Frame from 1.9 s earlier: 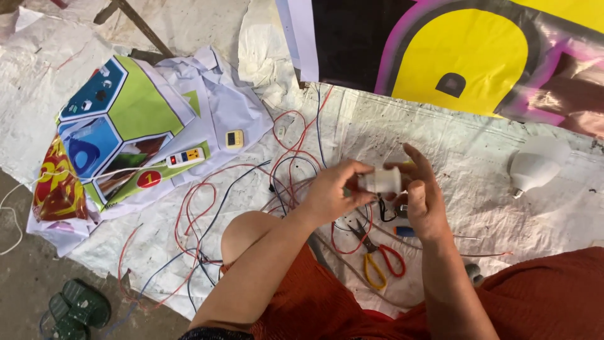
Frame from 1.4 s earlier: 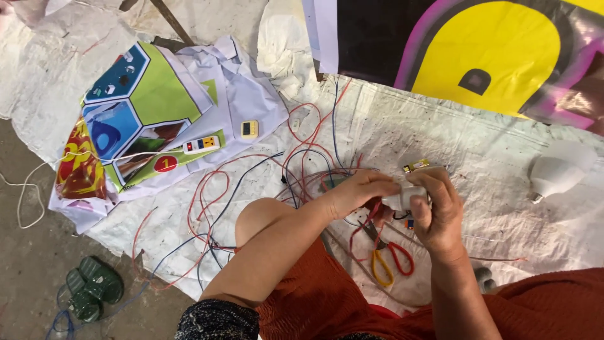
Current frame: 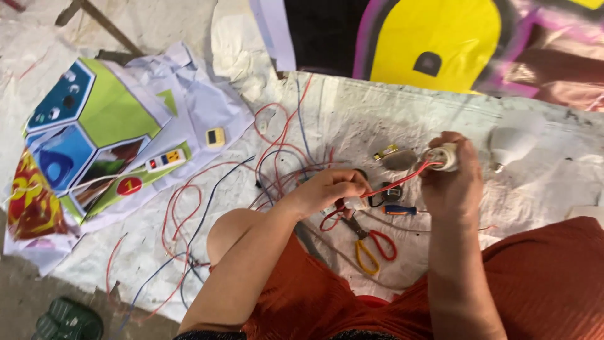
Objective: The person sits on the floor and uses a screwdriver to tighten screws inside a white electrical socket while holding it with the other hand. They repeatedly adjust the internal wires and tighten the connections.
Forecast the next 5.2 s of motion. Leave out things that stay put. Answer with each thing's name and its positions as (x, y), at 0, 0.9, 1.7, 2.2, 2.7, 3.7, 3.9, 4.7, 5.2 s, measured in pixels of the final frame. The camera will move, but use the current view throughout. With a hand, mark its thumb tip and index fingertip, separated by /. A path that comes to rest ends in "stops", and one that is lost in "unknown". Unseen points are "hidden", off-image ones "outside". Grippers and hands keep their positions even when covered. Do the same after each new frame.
white lamp socket: (442, 158) (393, 178) (385, 167) (399, 155) (356, 160) (323, 129) (303, 124) (292, 130) (295, 132)
small white socket cap: (354, 202) (370, 185) (358, 173) (360, 187) (362, 199) hidden hidden hidden hidden
blue and orange screwdriver: (396, 210) (396, 210) (396, 210) (396, 210) (396, 210) (393, 179) (408, 157) (381, 220) (366, 224)
short red wire lead: (396, 183) (352, 223) (347, 213) (369, 194) (343, 201) (327, 184) (314, 178) (332, 161) (333, 161)
left hand: (361, 189)/(365, 195) (366, 179)/(373, 173) (352, 182)/(363, 164) (367, 185)/(371, 165) (340, 147)/(350, 148) (316, 128)/(321, 130) (293, 122)/(301, 120) (288, 119)/(291, 119) (291, 118)/(301, 120)
right hand: (471, 143)/(452, 136) (392, 178)/(397, 162) (393, 184)/(403, 147) (412, 156)/(401, 143) (396, 155)/(400, 139) (390, 188)/(404, 180) (397, 162)/(414, 144) (392, 233)/(388, 200) (381, 233)/(367, 202)

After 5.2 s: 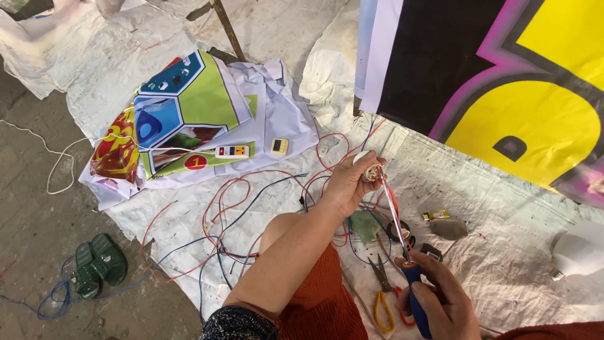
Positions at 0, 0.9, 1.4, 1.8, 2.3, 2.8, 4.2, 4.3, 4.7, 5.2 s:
short red wire lead: (394, 205) (394, 207) (395, 210) (397, 210) (393, 208) (393, 209) (384, 215) stops
right hand: (421, 291)/(415, 255) (417, 289)/(411, 257) (417, 288)/(408, 257) (405, 291)/(402, 259) (409, 291)/(410, 261) (416, 289)/(406, 260) (411, 290)/(405, 263) (411, 291)/(405, 265) (412, 292)/(409, 264) (422, 290)/(409, 260)

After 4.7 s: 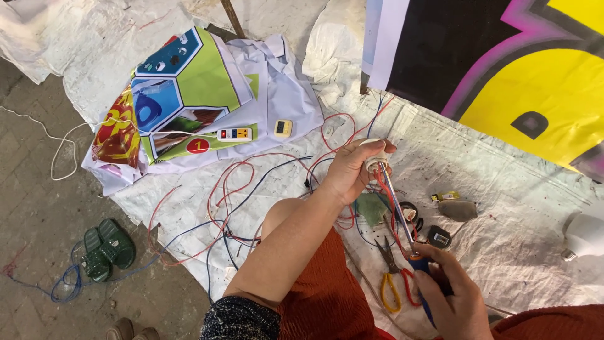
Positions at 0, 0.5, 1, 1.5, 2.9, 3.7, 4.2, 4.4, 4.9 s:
white lamp socket: (375, 158) (371, 155) (374, 156) (370, 154) (363, 152) (369, 157) (369, 157) (369, 157) (364, 151)
blue and orange screwdriver: (420, 266) (419, 267) (416, 265) (416, 269) (416, 262) (405, 266) (404, 265) (404, 266) (409, 269)
left hand: (379, 147)/(386, 145) (371, 140)/(378, 141) (373, 143)/(380, 141) (369, 144)/(377, 140) (360, 137)/(367, 138) (367, 140)/(373, 139) (367, 140)/(373, 139) (368, 142)/(373, 141) (374, 146)/(376, 137)
right hand: (422, 277)/(418, 248) (432, 275)/(418, 244) (425, 275)/(417, 243) (430, 279)/(414, 247) (409, 289)/(415, 244) (405, 281)/(402, 245) (406, 281)/(402, 244) (407, 282)/(401, 244) (424, 280)/(400, 250)

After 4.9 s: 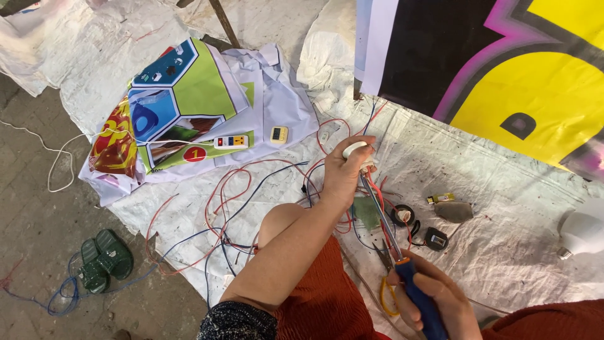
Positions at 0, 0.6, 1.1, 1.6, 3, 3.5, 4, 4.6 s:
white lamp socket: (359, 156) (360, 156) (355, 151) (357, 156) (356, 155) (372, 146) (357, 175) (379, 189)
blue and orange screwdriver: (406, 271) (411, 271) (403, 271) (403, 266) (410, 269) (452, 266) (434, 268) (442, 283)
short red wire lead: (381, 200) (380, 199) (393, 196) (388, 199) (386, 203) (359, 204) (359, 220) (372, 241)
left hand: (368, 151)/(370, 141) (370, 153)/(373, 143) (356, 151)/(357, 128) (357, 150)/(360, 135) (358, 159)/(356, 133) (358, 155)/(362, 134) (362, 153)/(362, 158) (386, 170)/(388, 172)
right hand: (420, 281)/(396, 252) (422, 280)/(403, 245) (403, 287)/(406, 247) (404, 281)/(402, 248) (422, 281)/(397, 257) (446, 296)/(462, 256) (445, 311)/(448, 280) (442, 339)/(479, 329)

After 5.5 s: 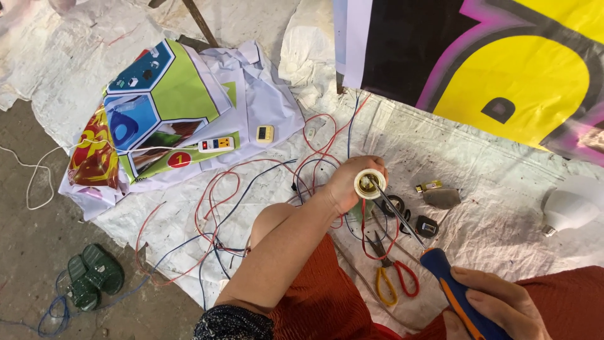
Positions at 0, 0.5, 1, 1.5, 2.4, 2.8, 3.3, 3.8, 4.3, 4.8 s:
white lamp socket: (369, 183) (366, 181) (361, 179) (361, 186) (364, 190) (368, 196) (370, 198) (366, 195) stops
blue and orange screwdriver: (437, 263) (418, 253) (415, 253) (456, 255) (454, 264) (449, 259) (456, 268) (455, 261) (466, 271) (459, 268)
short red wire lead: (363, 231) (367, 227) (367, 225) (354, 231) (355, 233) (355, 235) (350, 234) (354, 234) stops
left hand: (376, 167)/(381, 167) (369, 165)/(373, 163) (363, 161)/(363, 161) (367, 166)/(366, 172) (370, 169)/(368, 173) (377, 176)/(376, 183) (378, 179)/(377, 188) (373, 175)/(373, 181) stops
right hand: (446, 316)/(480, 303) (420, 306)/(453, 290) (420, 303)/(458, 288) (520, 288)/(490, 267) (493, 332)/(512, 293) (475, 302)/(510, 279) (490, 324)/(514, 289) (490, 314)/(519, 279) (533, 294)/(493, 278) (511, 317)/(511, 285)

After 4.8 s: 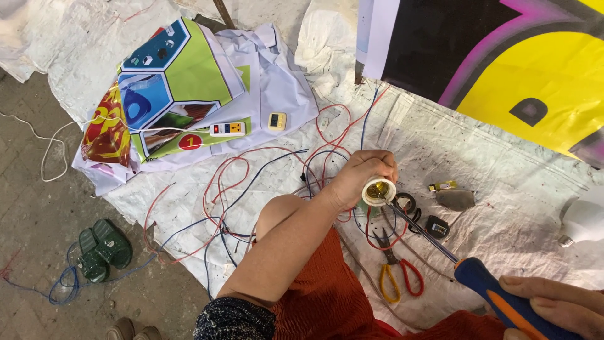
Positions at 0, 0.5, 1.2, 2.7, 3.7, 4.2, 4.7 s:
white lamp socket: (378, 191) (376, 188) (374, 188) (375, 186) (383, 191) (383, 193) (385, 216)
blue and orange screwdriver: (472, 274) (464, 274) (452, 269) (471, 268) (462, 275) (464, 277) (495, 266)
left hand: (386, 170)/(388, 175) (382, 167)/(381, 171) (379, 166)/(379, 171) (380, 165)/(383, 169) (387, 169)/(390, 177) (389, 174)/(392, 180) (403, 199)/(402, 208)
right hand: (524, 328)/(528, 296) outside/(529, 308) (516, 309)/(487, 287) (523, 323)/(539, 301) (529, 313)/(501, 299) (530, 322)/(512, 306) (564, 301)/(574, 270)

